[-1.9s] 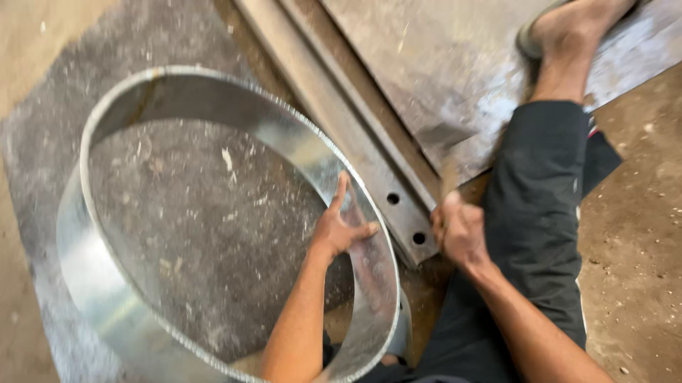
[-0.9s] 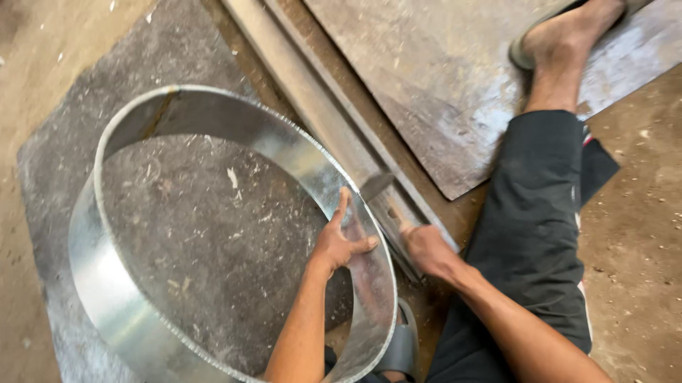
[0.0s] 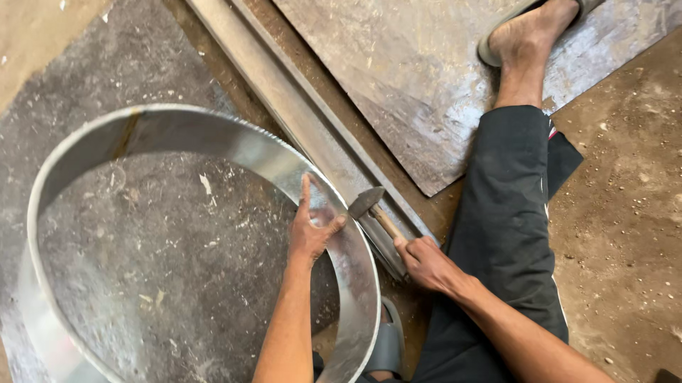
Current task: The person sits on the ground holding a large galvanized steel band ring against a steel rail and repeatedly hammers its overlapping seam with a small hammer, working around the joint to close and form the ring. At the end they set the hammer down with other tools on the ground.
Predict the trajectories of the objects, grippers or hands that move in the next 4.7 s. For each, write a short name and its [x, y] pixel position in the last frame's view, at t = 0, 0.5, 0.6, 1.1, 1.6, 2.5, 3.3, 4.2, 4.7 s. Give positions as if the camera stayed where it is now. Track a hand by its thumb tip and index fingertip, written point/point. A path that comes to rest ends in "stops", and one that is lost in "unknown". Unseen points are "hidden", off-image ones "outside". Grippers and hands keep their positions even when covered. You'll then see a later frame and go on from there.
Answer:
large galvanized steel band ring: [200, 266] [230, 295] [225, 294] [223, 300] [226, 292] [224, 272] [222, 272] [221, 265] [215, 257]
small hammer with wooden handle: [384, 220] [439, 200] [460, 192] [391, 228] [419, 205] [449, 186] [441, 182] [382, 209] [399, 188]
left hand: [350, 223]/[303, 176] [364, 238]/[316, 197] [363, 238]/[317, 196] [364, 239]/[319, 196] [363, 239]/[318, 195] stops
right hand: [396, 240]/[417, 262] [445, 230]/[437, 260] [454, 225]/[437, 251] [404, 247]/[423, 271] [432, 234]/[428, 264] [443, 219]/[428, 247] [437, 215]/[423, 242] [392, 227]/[413, 251] [407, 213]/[406, 241]

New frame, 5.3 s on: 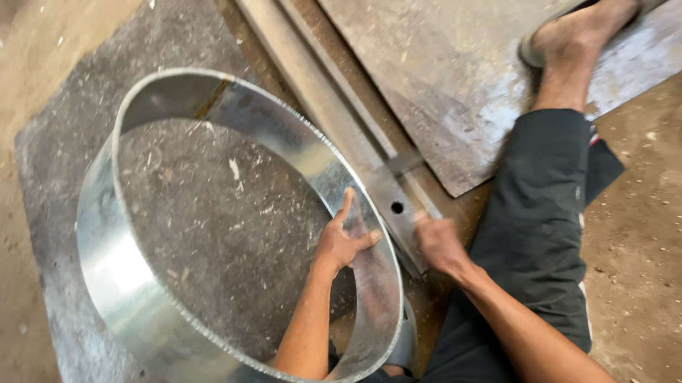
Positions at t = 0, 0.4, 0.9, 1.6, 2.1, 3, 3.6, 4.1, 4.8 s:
large galvanized steel band ring: [240, 236] [250, 247] [251, 268] [247, 275] [251, 270] [242, 262] [248, 258] [243, 254] [240, 248]
small hammer with wooden handle: [411, 191] [401, 205] [407, 214] [426, 211] [428, 207] [462, 185] [405, 209] [429, 189] [410, 198]
left hand: [380, 239]/[348, 189] [383, 237]/[347, 188] [375, 217]/[323, 172] [385, 233]/[338, 181] [383, 233]/[338, 182] [383, 235]/[339, 183] [381, 234]/[340, 183] stops
right hand: [427, 208]/[428, 236] [409, 224]/[428, 248] [417, 236]/[438, 260] [435, 235]/[439, 257] [436, 231]/[440, 259] [457, 218]/[443, 245] [419, 228]/[429, 256] [435, 215]/[433, 244] [414, 216]/[427, 240]

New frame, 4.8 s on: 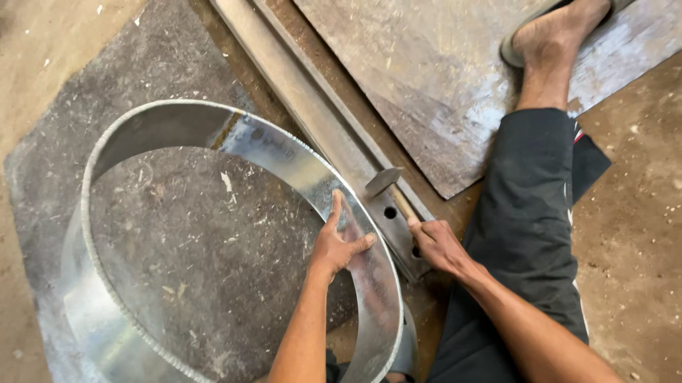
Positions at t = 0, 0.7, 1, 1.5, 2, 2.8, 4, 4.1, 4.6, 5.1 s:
large galvanized steel band ring: [232, 261] [241, 253] [275, 286] [262, 306] [247, 295] [240, 281] [234, 268] [229, 262] [225, 253] [226, 250]
small hammer with wooden handle: [401, 201] [389, 206] [411, 229] [411, 232] [405, 222] [408, 221] [400, 210] [427, 191] [461, 168] [400, 196]
left hand: [376, 241]/[335, 189] [377, 240]/[335, 189] [398, 264]/[350, 211] [376, 232]/[315, 188] [377, 235]/[323, 186] [374, 238]/[323, 185] [373, 240]/[328, 187] stops
right hand: [405, 219]/[419, 242] [399, 226]/[421, 247] [424, 250]/[446, 272] [422, 254]/[441, 272] [412, 240]/[429, 264] [417, 240]/[438, 266] [411, 231]/[421, 255] [431, 217]/[429, 247] [453, 205]/[439, 230] [410, 218]/[419, 235]

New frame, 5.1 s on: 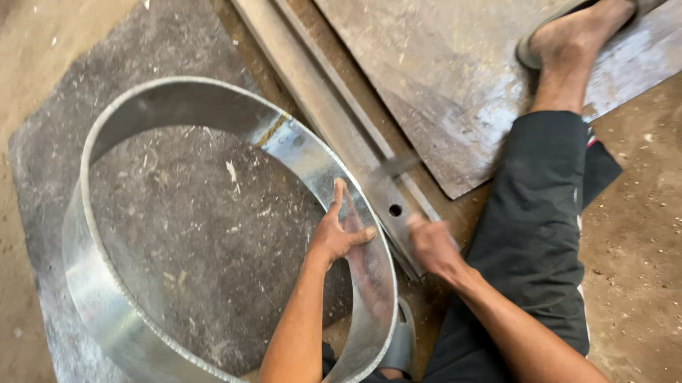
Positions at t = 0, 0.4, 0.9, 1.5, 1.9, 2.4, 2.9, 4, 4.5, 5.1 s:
large galvanized steel band ring: [229, 239] [227, 240] [234, 237] [270, 277] [241, 280] [244, 275] [240, 269] [240, 262] [236, 250] [238, 249]
small hammer with wooden handle: [406, 194] [408, 188] [394, 202] [418, 231] [417, 231] [416, 218] [448, 204] [409, 206] [462, 179] [402, 206]
left hand: [375, 236]/[335, 179] [374, 235]/[336, 180] [377, 234]/[336, 180] [399, 260]/[349, 208] [378, 230]/[328, 181] [379, 234]/[331, 182] stops
right hand: [415, 216]/[423, 234] [417, 205]/[427, 230] [402, 220]/[423, 243] [429, 252]/[451, 276] [429, 251]/[450, 273] [428, 233]/[438, 259] [456, 229]/[449, 260] [423, 228]/[430, 254] [449, 214]/[438, 243] [419, 218]/[426, 244]

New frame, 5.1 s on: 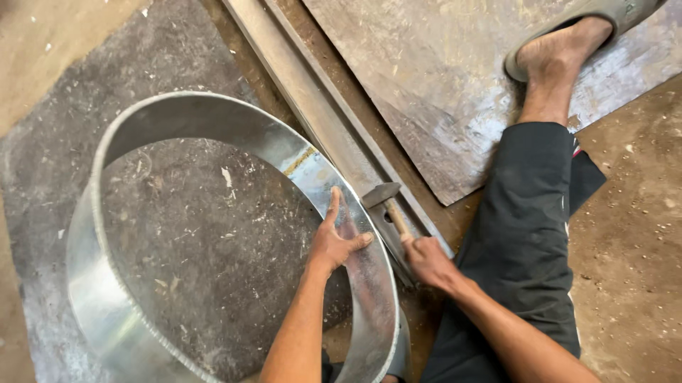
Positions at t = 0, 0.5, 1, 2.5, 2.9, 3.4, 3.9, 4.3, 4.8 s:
large galvanized steel band ring: [232, 255] [226, 247] [224, 244] [232, 273] [234, 276] [236, 269] [231, 267] [225, 259] [221, 247]
small hammer with wooden handle: [395, 214] [428, 192] [439, 181] [493, 182] [456, 191] [442, 208] [404, 219] [400, 217] [440, 187]
right hand: [412, 226]/[419, 251] [434, 215]/[429, 245] [431, 209]/[424, 241] [476, 223]/[459, 248] [451, 225]/[439, 254] [442, 229]/[438, 261] [414, 238]/[425, 264] [409, 232]/[422, 259] [434, 213]/[426, 241]

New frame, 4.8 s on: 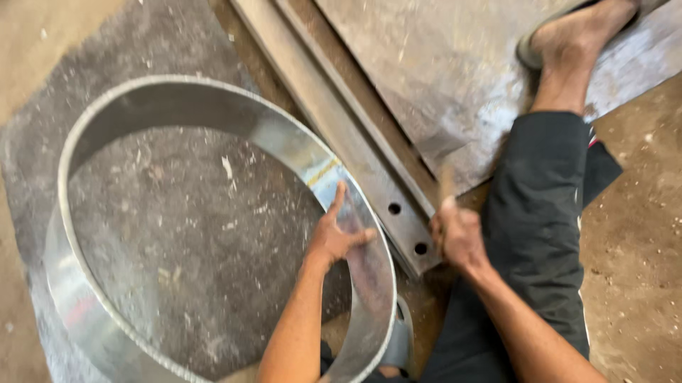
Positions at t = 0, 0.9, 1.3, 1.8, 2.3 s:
large galvanized steel band ring: [222, 239] [217, 233] [216, 228] stops
small hammer with wooden handle: [447, 178] [443, 162] [429, 157] [379, 180] [394, 176]
right hand: [439, 205]/[431, 233] [430, 192]/[423, 221] [420, 186]/[415, 211] [390, 190]/[400, 216] [395, 191]/[403, 219]

